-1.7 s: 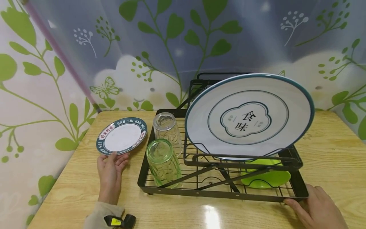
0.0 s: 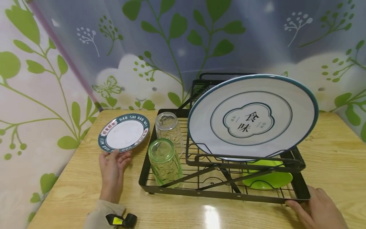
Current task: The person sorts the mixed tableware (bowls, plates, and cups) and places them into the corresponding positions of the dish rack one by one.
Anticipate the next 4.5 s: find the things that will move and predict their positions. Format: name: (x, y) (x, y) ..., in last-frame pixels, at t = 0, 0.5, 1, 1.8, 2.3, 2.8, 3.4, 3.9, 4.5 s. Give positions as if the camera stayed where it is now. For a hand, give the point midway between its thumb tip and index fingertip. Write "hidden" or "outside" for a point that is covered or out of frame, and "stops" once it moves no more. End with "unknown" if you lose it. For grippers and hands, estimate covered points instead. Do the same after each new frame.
white plate with teal lettered rim: (124, 134) (125, 132) (124, 129) (119, 124) (120, 120) (121, 122) (122, 119) (122, 116) (123, 115)
left hand: (118, 147) (118, 146) (117, 145) (112, 140) (112, 138) (110, 137) stops

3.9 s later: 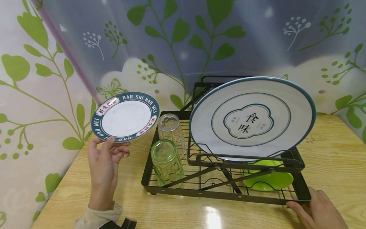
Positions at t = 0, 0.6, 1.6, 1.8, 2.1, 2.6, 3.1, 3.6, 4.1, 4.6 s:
white plate with teal lettered rim: (125, 117) (127, 116) (132, 111) (135, 110) (137, 108) (136, 103) (138, 99) (146, 100) (156, 98) hidden
left hand: (113, 136) (114, 135) (118, 134) (120, 134) (120, 135) (121, 135) (123, 137) (130, 138) (135, 137) unknown

